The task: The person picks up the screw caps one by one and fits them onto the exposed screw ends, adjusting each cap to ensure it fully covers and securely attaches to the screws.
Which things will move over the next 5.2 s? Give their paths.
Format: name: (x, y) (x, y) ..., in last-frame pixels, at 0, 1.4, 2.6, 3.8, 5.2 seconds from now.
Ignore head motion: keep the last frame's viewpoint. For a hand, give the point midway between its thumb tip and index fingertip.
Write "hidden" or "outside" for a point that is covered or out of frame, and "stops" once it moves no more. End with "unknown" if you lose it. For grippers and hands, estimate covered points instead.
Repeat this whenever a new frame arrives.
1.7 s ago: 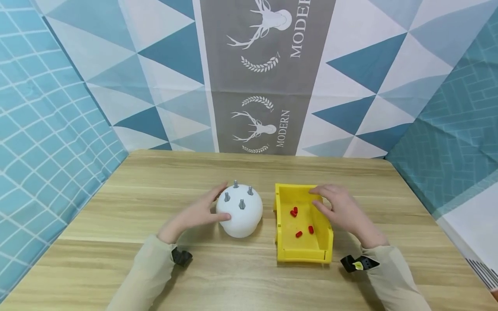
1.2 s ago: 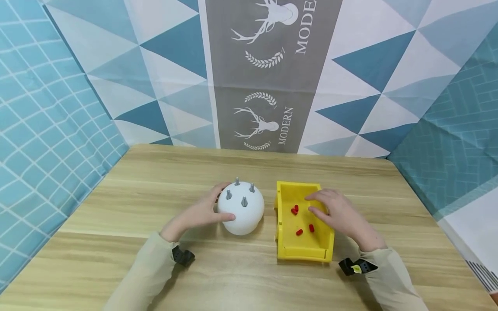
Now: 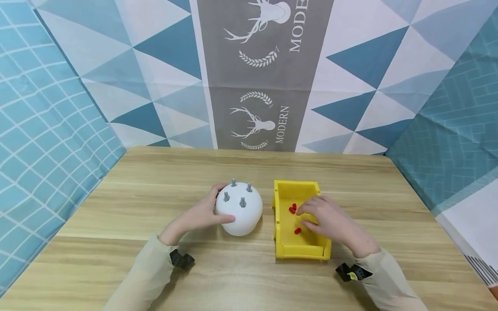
small red screw cap: (297, 231) (297, 231) (296, 231) (295, 229) (292, 221)
right hand: (296, 222) (289, 234) (290, 233) (290, 231) (287, 224)

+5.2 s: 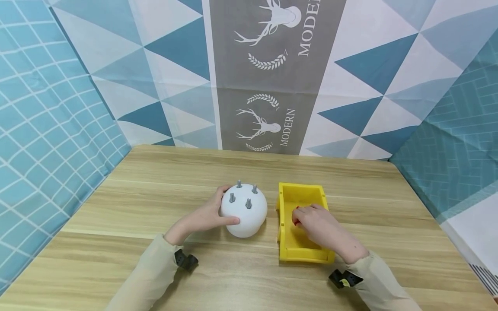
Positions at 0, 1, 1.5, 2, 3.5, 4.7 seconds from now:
small red screw cap: (297, 223) (290, 210) (291, 207) (289, 205) (269, 192) (254, 185)
right hand: (292, 226) (284, 214) (285, 212) (283, 211) (262, 195) (247, 187)

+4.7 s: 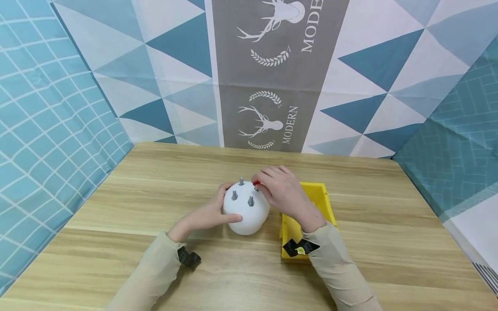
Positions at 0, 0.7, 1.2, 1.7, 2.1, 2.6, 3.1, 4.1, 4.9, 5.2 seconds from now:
small red screw cap: (256, 183) (249, 182) (248, 180) (245, 177) (243, 175) (242, 176) stops
right hand: (250, 185) (241, 185) (241, 182) (240, 177) (238, 174) (235, 174) stops

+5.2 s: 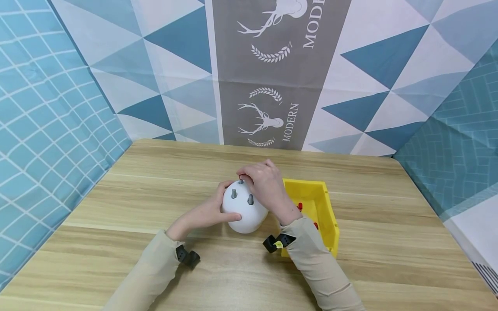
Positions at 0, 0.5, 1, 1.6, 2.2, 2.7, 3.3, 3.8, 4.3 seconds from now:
right hand: (234, 175) (234, 177) (234, 177) (241, 172) (257, 170) (269, 178) (278, 187) (284, 195) (293, 207)

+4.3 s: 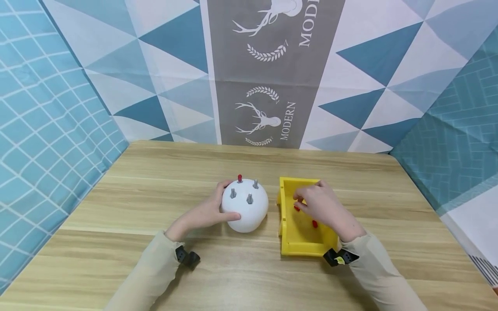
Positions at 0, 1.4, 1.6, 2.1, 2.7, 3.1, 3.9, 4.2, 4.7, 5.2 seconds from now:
small red screw cap: (314, 224) hidden hidden hidden hidden hidden hidden hidden hidden (291, 203)
right hand: (291, 205) (304, 219) (305, 219) (306, 220) (310, 223) (307, 222) (298, 217) (299, 213) (293, 210) (289, 205)

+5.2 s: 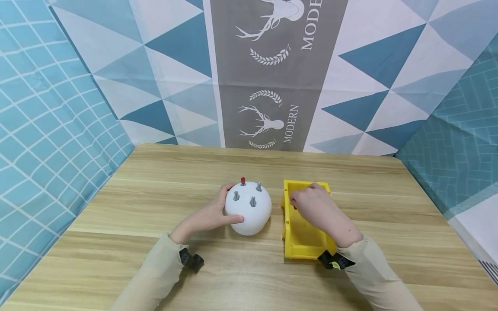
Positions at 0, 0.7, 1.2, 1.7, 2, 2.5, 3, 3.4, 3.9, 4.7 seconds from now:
small red screw cap: (294, 206) (286, 199) (282, 194) (277, 190) (276, 189) (271, 183) (265, 180) (260, 182) stops
right hand: (292, 207) (283, 197) (277, 191) (271, 188) (269, 187) (264, 182) (259, 178) (255, 179) stops

